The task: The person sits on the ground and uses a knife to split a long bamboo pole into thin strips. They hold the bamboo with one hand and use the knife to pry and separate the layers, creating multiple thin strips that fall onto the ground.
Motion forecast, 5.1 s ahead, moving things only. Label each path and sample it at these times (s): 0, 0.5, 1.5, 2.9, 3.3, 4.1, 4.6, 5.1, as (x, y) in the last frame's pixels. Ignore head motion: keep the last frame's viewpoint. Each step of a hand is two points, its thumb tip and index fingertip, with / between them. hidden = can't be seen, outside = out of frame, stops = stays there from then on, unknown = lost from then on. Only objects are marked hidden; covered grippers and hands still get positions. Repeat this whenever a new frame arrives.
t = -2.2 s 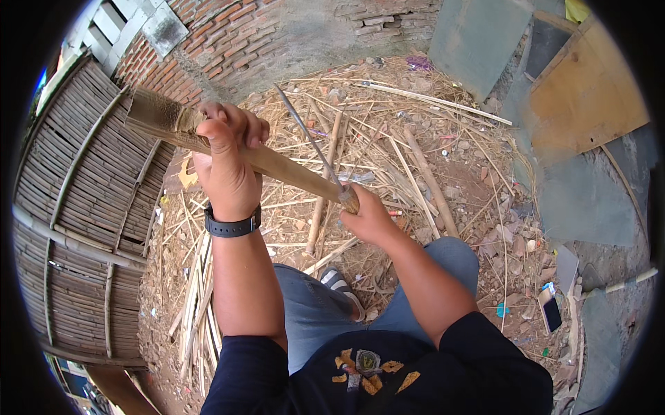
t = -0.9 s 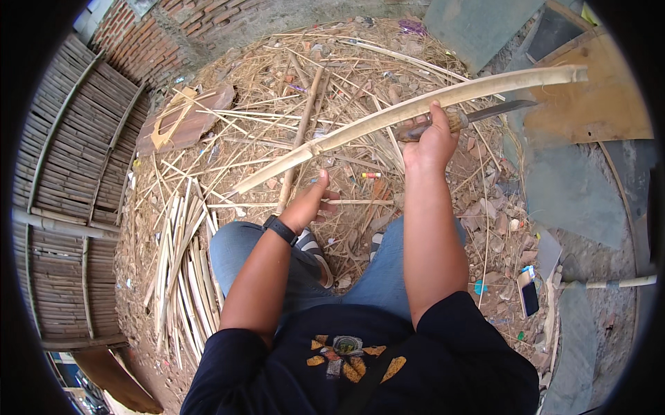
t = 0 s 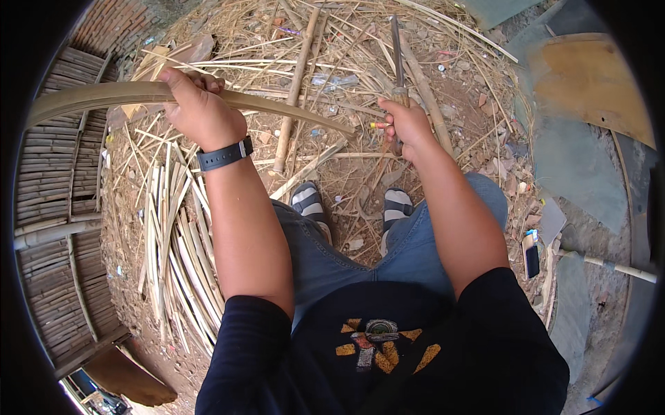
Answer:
wide split bamboo slat: (234, 100) (186, 128) (195, 130) (215, 182) (221, 189) (215, 192) (225, 196) (234, 197)
long knife with wooden handle: (399, 75) (334, 77) (257, 115) (307, 166) (271, 179) (319, 154) (277, 181) (294, 168)
left hand: (158, 69)/(180, 70) (65, 157)/(89, 115) (58, 167)/(61, 157) (101, 224)/(106, 215) (111, 236)/(114, 228) (96, 240)/(107, 236) (108, 245)/(118, 245) (109, 251)/(123, 245)
right hand: (380, 102)/(386, 105) (347, 124)/(359, 111) (286, 158)/(293, 145) (338, 183)/(340, 174) (314, 186)/(312, 181) (345, 182)/(346, 173) (322, 188)/(317, 180) (339, 185)/(336, 174)

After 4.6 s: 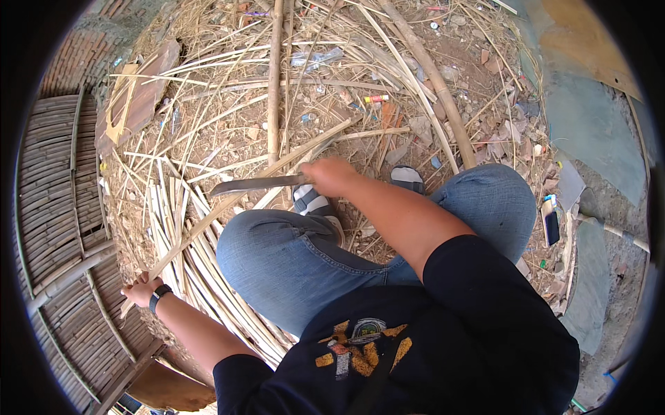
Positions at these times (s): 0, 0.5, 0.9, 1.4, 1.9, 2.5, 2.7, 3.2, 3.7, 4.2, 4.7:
wide split bamboo slat: (223, 205) (233, 204) (219, 210) (191, 216) (165, 165) (138, 163) (170, 120) (157, 157) hidden hidden (62, 307)
long knife with wooden handle: (272, 182) (288, 163) (336, 130) (257, 152) (285, 104) (267, 78) (267, 65) (281, 67) (284, 51) (239, 83) (193, 53)
left hand: (122, 287)/(131, 284) (125, 292)/(136, 283) (113, 287)/(127, 284) (81, 293)/(98, 291) unknown
right hand: (322, 180)/(315, 172) (340, 173)/(335, 161) (353, 163)/(358, 153) (309, 170)/(303, 155) (327, 171)/(334, 139) (318, 162)/(322, 120) (326, 160)/(328, 116) (348, 139)/(359, 102) (368, 185)/(365, 136) (329, 209)/(341, 162) (306, 204)/(322, 139)

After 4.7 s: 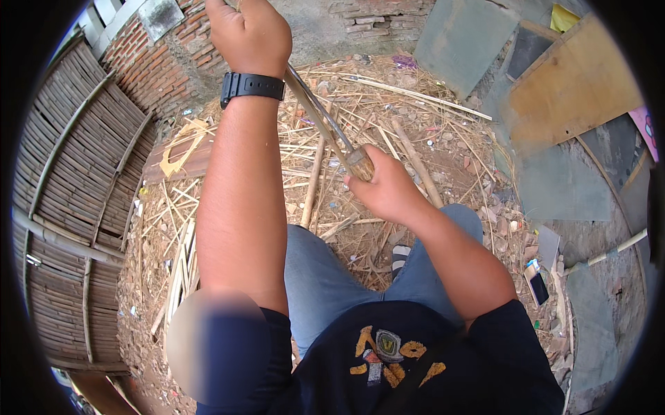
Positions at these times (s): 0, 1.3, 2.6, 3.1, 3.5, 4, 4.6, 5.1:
wide split bamboo slat: (317, 119) (298, 119) (306, 136) (301, 139) (324, 136) (319, 140) (305, 148) (310, 143)
long knife with wooden handle: (327, 117) (298, 127) (308, 147) (301, 148) (326, 158) (347, 185) (345, 186) (325, 176)
left hand: outside (180, 16)/(200, 14) (161, 35)/(187, 29) (154, 40)/(183, 34) (172, 23)/(194, 24) (166, 33)/(188, 31) (142, 61)/(163, 54) (165, 45)/(168, 43)
right hand: (350, 183)/(359, 165) (325, 191)/(331, 169) (337, 199)/(338, 177) (337, 203)/(340, 184) (342, 208)/(349, 194) (363, 224)/(367, 215) (356, 225)/(360, 215) (344, 222)/(349, 204)

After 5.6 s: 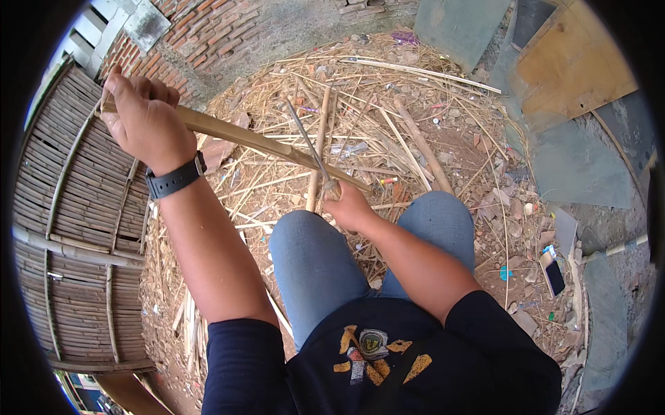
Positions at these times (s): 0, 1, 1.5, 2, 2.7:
wide split bamboo slat: (283, 151) (266, 152) (269, 145) (266, 151) (274, 117)
long knife with wooden handle: (314, 154) (321, 169) (335, 173) (282, 169) (341, 147)
left hand: (120, 77)/(125, 66) (109, 91)/(126, 88) (113, 81)/(128, 81) (106, 103)/(120, 105) (196, 8)/outside
right hand: (328, 204)/(332, 191) (338, 206)/(342, 188) (345, 209)/(349, 197) (307, 216)/(310, 202) (354, 199)/(358, 186)

